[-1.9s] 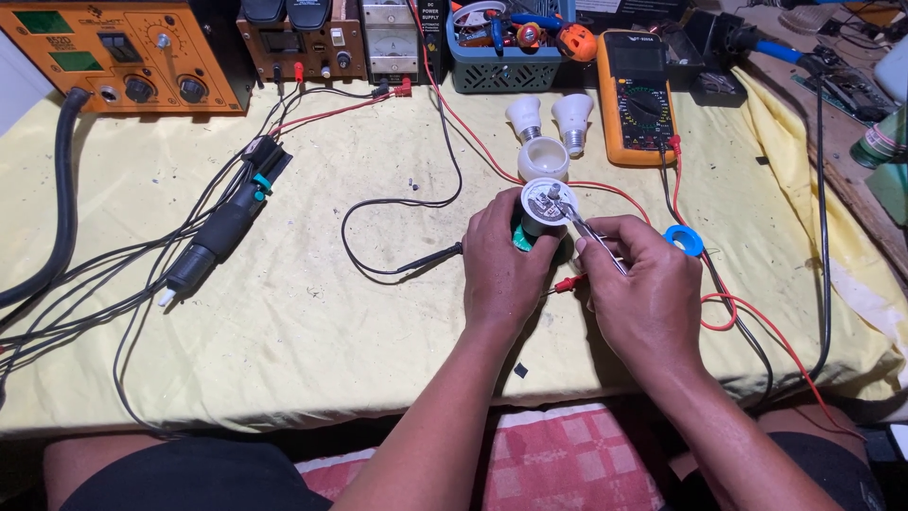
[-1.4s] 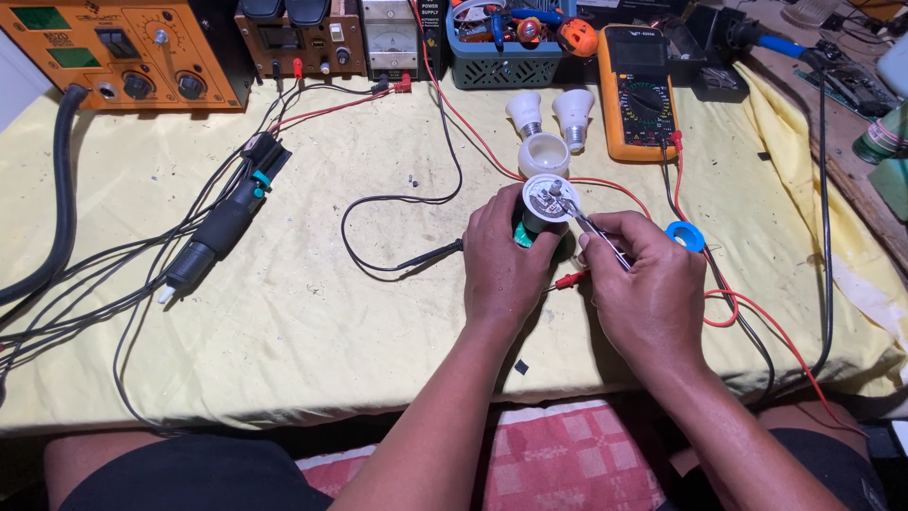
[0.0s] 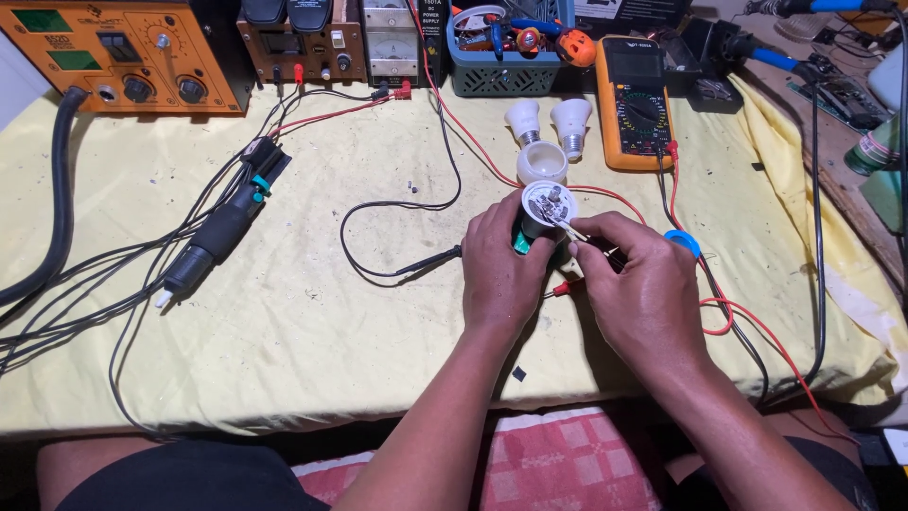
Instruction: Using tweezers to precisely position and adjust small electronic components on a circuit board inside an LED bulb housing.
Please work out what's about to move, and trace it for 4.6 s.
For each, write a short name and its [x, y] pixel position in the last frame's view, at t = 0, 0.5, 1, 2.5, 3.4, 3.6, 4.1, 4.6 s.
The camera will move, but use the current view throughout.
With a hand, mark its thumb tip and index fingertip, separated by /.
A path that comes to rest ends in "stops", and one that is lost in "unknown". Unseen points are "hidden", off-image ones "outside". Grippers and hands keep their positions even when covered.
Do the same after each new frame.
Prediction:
curved metal tweezers: [586, 238] [581, 243] [577, 246] [598, 232] [621, 250] [611, 236] [602, 229] [603, 227]
right hand: [583, 246]/[569, 222] [579, 250]/[567, 223] [573, 252]/[564, 228] [595, 237]/[590, 220] [620, 265]/[617, 248] [616, 249]/[608, 231] [608, 239]/[592, 223] [608, 237]/[596, 219]

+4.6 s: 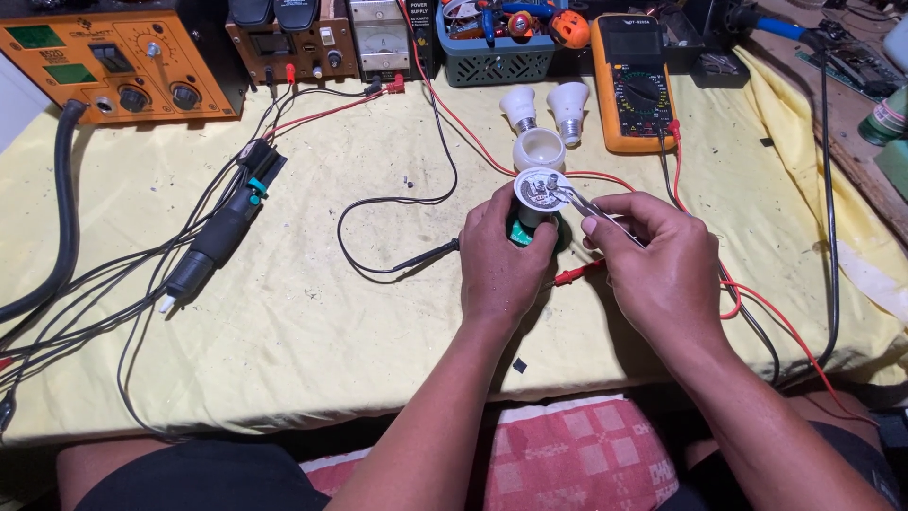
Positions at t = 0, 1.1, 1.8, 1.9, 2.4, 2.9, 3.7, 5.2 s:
curved metal tweezers: [597, 214] [592, 210] [600, 202] [601, 202] [603, 207] [608, 205] [611, 217] [600, 187]
right hand: [603, 224]/[590, 207] [597, 217]/[580, 203] [598, 212]/[590, 190] [596, 215]/[590, 191] [603, 215]/[594, 195] [605, 217]/[599, 197] [608, 220]/[605, 228] [599, 198]/[593, 186]

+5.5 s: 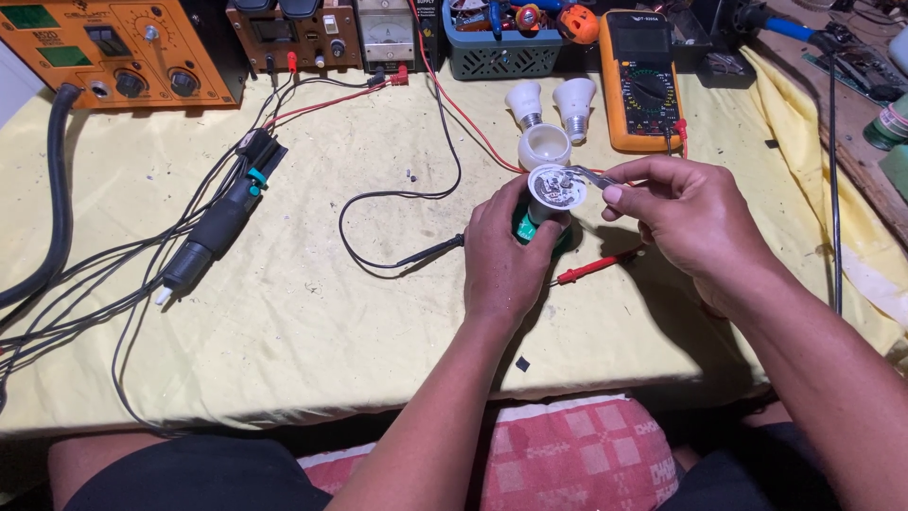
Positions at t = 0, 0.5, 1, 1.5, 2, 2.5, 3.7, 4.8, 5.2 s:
curved metal tweezers: [607, 183] [606, 187] [607, 188] [609, 188] [609, 189] [631, 170] [599, 201] [644, 231] [645, 235]
left hand: [557, 221]/[539, 178] [557, 219]/[538, 177] [558, 221]/[538, 177] [558, 221]/[541, 180] [558, 220]/[538, 179] [559, 221]/[539, 179] [559, 223]/[538, 189] [566, 226]/[544, 193] [574, 208]/[535, 172]
right hand: [606, 193]/[600, 179] [603, 198]/[598, 181] [604, 198]/[599, 180] [608, 198]/[600, 184] [607, 197]/[601, 186] [626, 176]/[622, 166] [597, 203]/[593, 201] [643, 235]/[639, 230] [646, 244]/[644, 232]

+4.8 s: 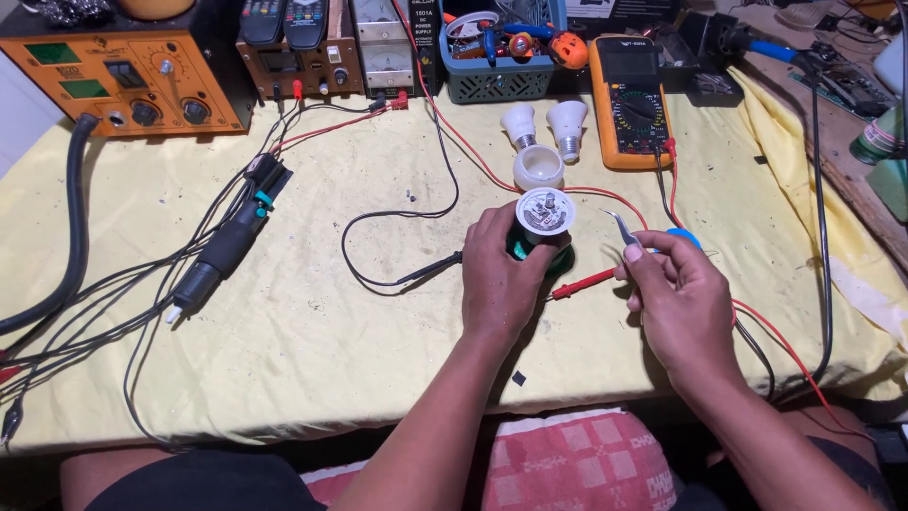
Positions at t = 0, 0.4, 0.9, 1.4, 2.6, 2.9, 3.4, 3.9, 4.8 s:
open white LED bulb housing with circuit board: [545, 214] [540, 198] [528, 155] [532, 149] [540, 141] [540, 141] [540, 144] [525, 144] [529, 163]
curved metal tweezers: [633, 244] [635, 247] [632, 246] [614, 192] [602, 164] [603, 173] [600, 174] [619, 185] [624, 227]
left hand: [556, 241]/[535, 209] [563, 224]/[525, 189] [544, 171]/[511, 142] [537, 163]/[516, 135] [541, 155]/[526, 123] [541, 155]/[526, 123] [540, 155]/[526, 123] [540, 157]/[514, 136] [551, 191]/[517, 138]
right hand: [631, 248]/[628, 242] [635, 256]/[634, 244] [633, 253]/[631, 235] [620, 201]/[603, 187] [607, 166]/[596, 168] [604, 175]/[594, 175] [602, 174]/[589, 175] [628, 195]/[616, 193] [634, 235]/[622, 230]

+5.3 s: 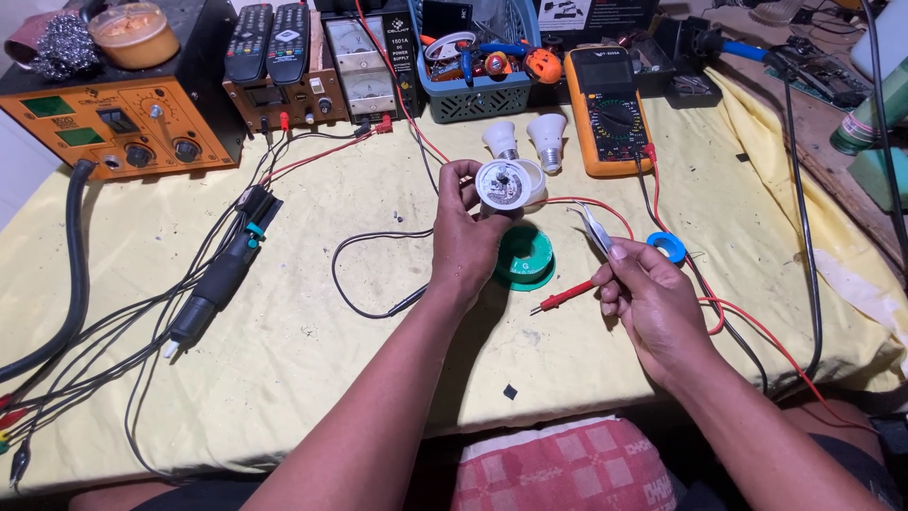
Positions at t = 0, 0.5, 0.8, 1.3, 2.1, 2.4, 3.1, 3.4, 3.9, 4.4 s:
open white LED bulb housing with circuit board: [502, 186] [507, 165] [517, 163] [518, 162] [507, 191] [516, 208] [531, 231] stops
curved metal tweezers: [604, 241] [584, 187] [568, 190] [571, 193] [605, 255] [606, 257] [618, 254] [622, 227] [599, 208] [595, 205]
left hand: [521, 212]/[487, 169] [514, 192]/[501, 144] [510, 188]/[511, 145] [512, 185]/[510, 147] [534, 213]/[500, 182] [543, 234]/[509, 202] [546, 255]/[524, 212] [537, 256]/[526, 221] [532, 258]/[519, 209] [536, 257]/[515, 210]
right hand: [613, 251]/[604, 245] [595, 192]/[583, 188] [580, 191]/[568, 193] [583, 197]/[570, 198] [614, 268]/[605, 253] [615, 270]/[604, 255] [626, 271]/[618, 254] [634, 246]/[622, 226] [601, 214]/[595, 227] [592, 207]/[602, 229]

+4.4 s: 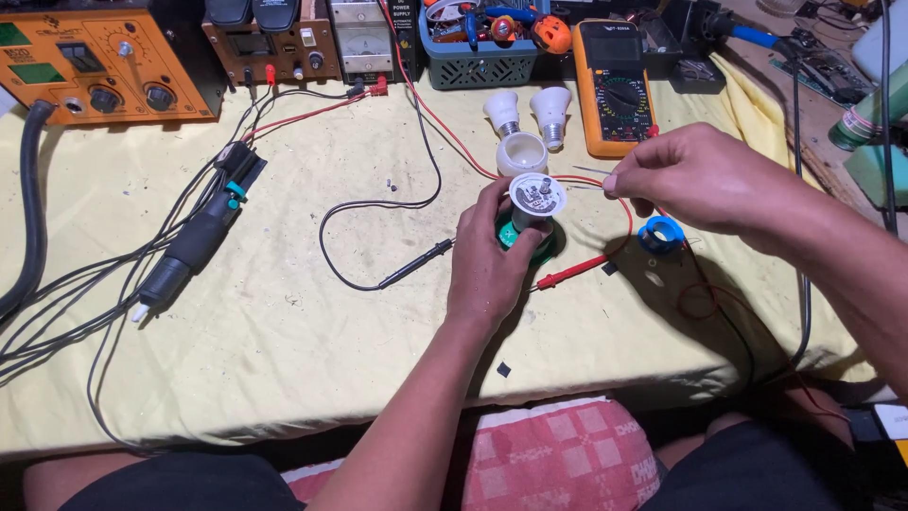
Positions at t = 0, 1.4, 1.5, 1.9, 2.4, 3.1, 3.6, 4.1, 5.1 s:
open white LED bulb housing with circuit board: [535, 199] [536, 207] [536, 206] [537, 205] [534, 210] [537, 213] [542, 214] stops
curved metal tweezers: [606, 179] [610, 164] [604, 181] [602, 201] [584, 210] [568, 221] [573, 206] [572, 205] [573, 178]
left hand: [540, 230]/[519, 181] [538, 240]/[521, 195] [543, 238]/[520, 194] [538, 238]/[523, 196] [549, 238]/[521, 191] [545, 246]/[527, 199] [556, 246]/[533, 198] [559, 243]/[533, 201] [549, 244]/[535, 188]
right hand: [603, 180]/[610, 204] [615, 163]/[609, 155] [608, 187]/[597, 187] [601, 211]/[593, 198] [594, 225]/[577, 204] [570, 234]/[565, 213] [586, 214]/[573, 198] [586, 211]/[571, 205] [583, 172]/[581, 183]

